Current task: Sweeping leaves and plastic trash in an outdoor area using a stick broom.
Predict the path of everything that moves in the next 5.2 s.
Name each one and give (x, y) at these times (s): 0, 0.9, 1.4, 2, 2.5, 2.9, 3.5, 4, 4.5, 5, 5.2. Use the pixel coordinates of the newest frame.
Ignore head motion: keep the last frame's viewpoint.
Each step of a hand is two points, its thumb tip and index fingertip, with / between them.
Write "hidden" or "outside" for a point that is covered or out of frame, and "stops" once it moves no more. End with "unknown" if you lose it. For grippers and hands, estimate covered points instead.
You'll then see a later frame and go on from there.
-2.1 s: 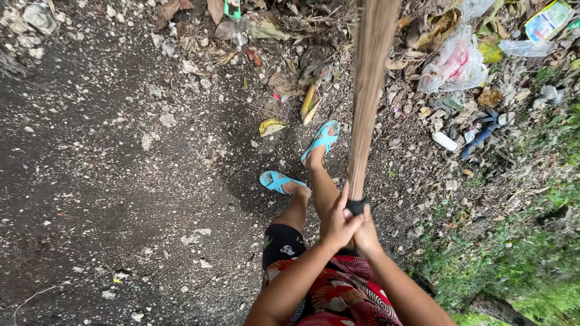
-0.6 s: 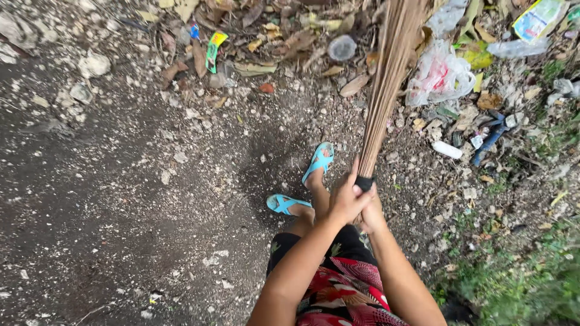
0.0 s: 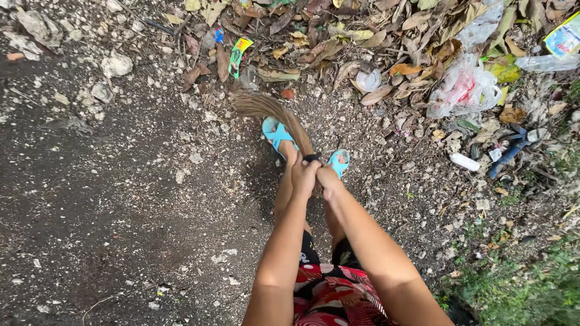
stick broom: (292, 125) (233, 157) (235, 148) (228, 162) (274, 98) (217, 114) (163, 123) (213, 96) (254, 67) (198, 113) (259, 53)
green and yellow sachet: (239, 56) (239, 56) (240, 15) outside stops
black stick: (156, 25) (156, 25) (156, 25) (156, 25) (156, 25) (156, 25) (156, 25) (156, 25) (156, 25) (156, 25) outside
left hand: (317, 162)/(312, 149) (263, 203)/(255, 189) (254, 230)/(237, 204) (248, 236)/(235, 213) (271, 198)/(261, 166) (245, 156)/(230, 141) (200, 189)/(184, 173) (224, 178)/(213, 153) (275, 129)/(257, 109) (233, 158)/(214, 148) (264, 130)/(251, 104)
right hand: (307, 161)/(305, 161) (252, 209)/(257, 205) (245, 231)/(253, 223) (245, 236)/(251, 226) (267, 197)/(277, 188) (248, 163)/(253, 156) (189, 190)/(201, 185) (222, 176)/(229, 173) (274, 127)/(276, 124) (234, 164)/(241, 147) (262, 134)/(266, 129)

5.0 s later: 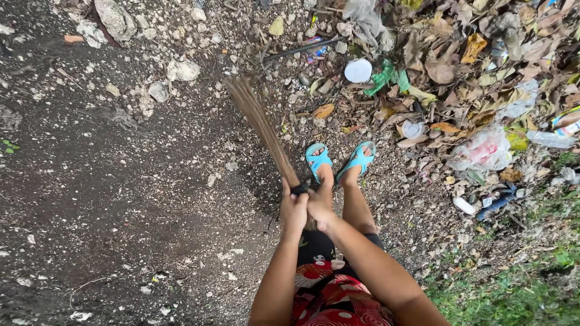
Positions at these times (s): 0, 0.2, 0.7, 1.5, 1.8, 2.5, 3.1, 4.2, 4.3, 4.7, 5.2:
stick broom: (270, 140) (345, 100) (226, 113) (331, 132) (367, 109) (389, 158) (419, 141) (419, 119) (370, 128) (448, 125) (438, 136)
black stick: (301, 49) (297, 32) (314, 30) stops
green plastic bag: (385, 36) (385, 36) (385, 36) (385, 36) (385, 36) (385, 36) (539, 49) (518, 54) stops
left hand: (305, 194)/(282, 177) (340, 175)/(328, 146) (256, 183)/(233, 164) (327, 220)/(311, 185) (372, 165)/(359, 140) (374, 244)/(365, 209) (383, 233)/(384, 199) (365, 212)/(368, 179) (354, 220)/(351, 189) (392, 199)/(395, 165) (394, 205)/(398, 174)
right hand: (296, 194)/(303, 178) (330, 173)/(330, 166) (243, 186)/(245, 182) (317, 212)/(321, 200) (363, 161)/(361, 157) (358, 238)/(359, 227) (363, 225)/(368, 214) (354, 203)/(360, 194) (341, 211)/(344, 202) (379, 192)/(395, 180) (370, 197)/(370, 192)

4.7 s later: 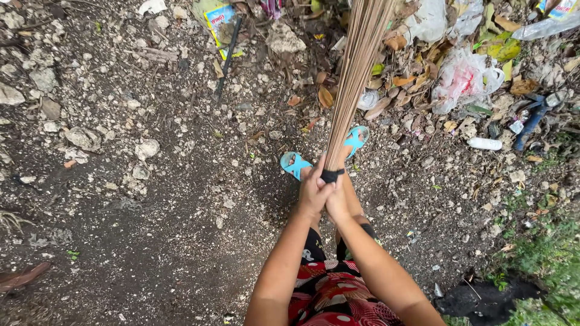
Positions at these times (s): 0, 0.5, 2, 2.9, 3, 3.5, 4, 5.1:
stick broom: (351, 91) (357, 102) (303, 184) (403, 108) (461, 97) (351, 146) (309, 129) (495, 65)
left hand: (330, 182)/(320, 149) (338, 186)/(331, 155) (336, 256)/(315, 234) (398, 182)/(384, 154) (410, 188)/(407, 151) (371, 190)/(359, 172) (342, 195)/(322, 175) (430, 148)/(428, 114)
right hand: (319, 180)/(334, 162) (326, 185)/(329, 180) (325, 253)/(326, 240) (384, 177)/(385, 172) (396, 177)/(401, 171) (358, 188)/(357, 187) (328, 195)/(329, 189) (417, 139)/(420, 138)

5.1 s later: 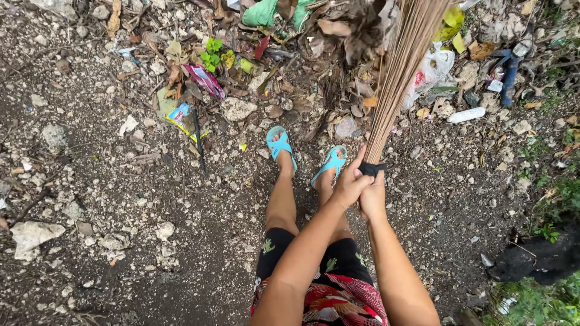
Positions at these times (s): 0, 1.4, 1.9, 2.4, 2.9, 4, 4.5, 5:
stick broom: (396, 86) (345, 118) (322, 141) (319, 129) (312, 139) (389, 176) (394, 108) (388, 95)
left hand: (368, 174)/(358, 143) (343, 182)/(331, 162) (325, 197)/(318, 186) (319, 186)/(313, 172) (314, 177)/(310, 173) (381, 220)/(380, 211) (398, 195)/(385, 173) (376, 137)/(367, 128)
right hand: (356, 167)/(361, 163) (331, 178)/(334, 170) (316, 194)/(317, 190) (305, 188)/(307, 185) (302, 178)/(301, 176) (365, 223)/(362, 212) (388, 195)/(385, 178) (365, 137)/(361, 134)

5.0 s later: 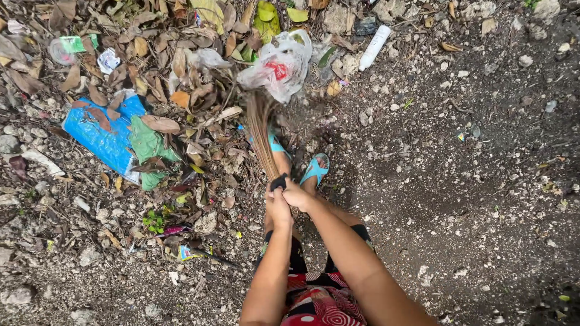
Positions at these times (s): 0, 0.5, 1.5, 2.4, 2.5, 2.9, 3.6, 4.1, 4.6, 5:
stick broom: (263, 145) (356, 152) (228, 139) (303, 126) (323, 129) (296, 84) (390, 57) (365, 30) (263, 74) (335, 42)
white plastic bag with red print: (277, 68) (277, 68) (140, 4) (150, 0) stops
white plastic bottle: (374, 47) (374, 47) (374, 47) (374, 47) (374, 47) (374, 47) (320, 19) outside outside outside
small white bottle with label: hidden hidden (214, 52) (214, 52) (214, 52) (214, 52) (214, 52) (214, 52) (195, 41) (204, 45)
left hand: (279, 187)/(273, 179) (362, 202)/(359, 193) (278, 194)/(267, 192) (327, 183)/(316, 177) (318, 173)/(317, 169) (359, 150)/(337, 146) (408, 118)/(393, 111) (442, 91)/(412, 82) (353, 98)/(333, 106) (349, 85)/(343, 85)
right hand: (272, 194)/(272, 188) (358, 207)/(353, 201) (271, 203)/(271, 179) (319, 189)/(324, 174) (316, 178)/(319, 175) (346, 160)/(347, 134) (399, 126)/(396, 115) (430, 102)/(421, 82) (351, 103)/(340, 92) (344, 90)/(342, 92)

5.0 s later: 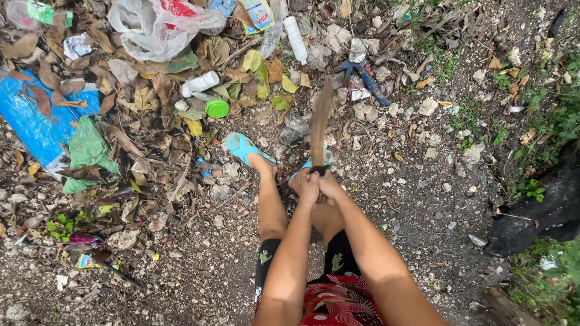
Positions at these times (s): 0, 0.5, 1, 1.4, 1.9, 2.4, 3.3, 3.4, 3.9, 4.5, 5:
stick broom: (318, 131) (310, 138) (270, 140) (254, 121) (249, 128) (252, 165) (207, 82) (207, 84) (194, 132) (201, 130) (176, 217)
white plastic bag with red print: (163, 25) (163, 25) (163, 25) (163, 25) (163, 25) (163, 25) (143, 7) (132, 4) outside outside outside
small white bottle with label: (200, 83) (84, 57) (81, 34) stops
green round lid: (217, 109) (217, 109) (217, 109) (217, 109) (217, 109) (217, 109) (188, 66) (183, 63) stops
left hand: (316, 172)/(311, 167) (310, 198)/(302, 188) (303, 217)/(289, 199) (288, 207)/(275, 192) (266, 172)/(259, 166) (262, 199)/(269, 193) (238, 148)/(230, 140) (255, 173)/(239, 164) (245, 212)/(232, 202) (248, 197)/(239, 190) (206, 217)/(205, 210)
right hand: (310, 175)/(308, 173) (301, 199)/(305, 191) (292, 221)/(298, 197) (283, 211)/(286, 191) (263, 179)/(264, 175) (264, 205)/(267, 200) (248, 154)/(255, 152) (256, 176)/(263, 162) (240, 217)/(246, 199) (253, 202)/(255, 191) (224, 221)/(228, 216)

